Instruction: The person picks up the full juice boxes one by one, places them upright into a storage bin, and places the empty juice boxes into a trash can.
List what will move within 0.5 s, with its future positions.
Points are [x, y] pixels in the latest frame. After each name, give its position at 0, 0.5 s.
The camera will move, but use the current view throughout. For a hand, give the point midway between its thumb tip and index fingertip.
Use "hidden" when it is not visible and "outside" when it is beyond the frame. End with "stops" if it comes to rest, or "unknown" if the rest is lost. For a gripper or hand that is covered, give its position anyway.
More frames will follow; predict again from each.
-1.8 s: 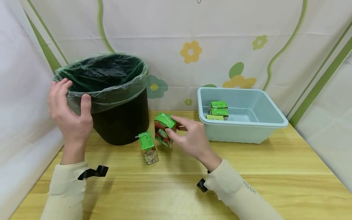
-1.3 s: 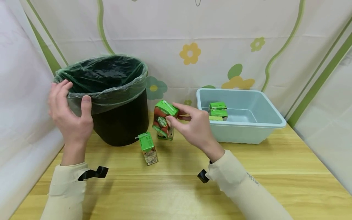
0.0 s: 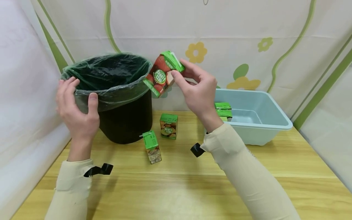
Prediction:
red apple juice box: [163, 74] [158, 56]
right hand: [175, 65] [173, 47]

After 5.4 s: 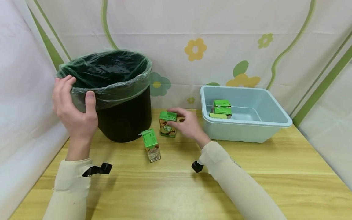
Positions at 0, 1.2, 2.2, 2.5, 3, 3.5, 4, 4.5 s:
pineapple juice box: [168, 124] [165, 115] [157, 101] [157, 92] [158, 78] [161, 63] [150, 50] [138, 52]
right hand: [167, 117] [167, 109] [161, 93] [163, 85] [165, 71] [172, 55] [161, 46] [148, 46]

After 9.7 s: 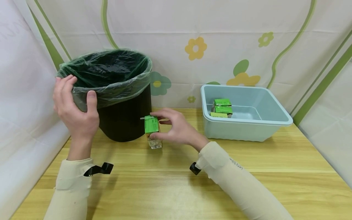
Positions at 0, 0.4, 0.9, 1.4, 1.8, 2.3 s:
juice box with straw: [153, 132] [154, 119] [156, 107] [156, 94] [154, 79] [142, 50]
right hand: [149, 126] [152, 111] [154, 104] [156, 88] [160, 69] [149, 36]

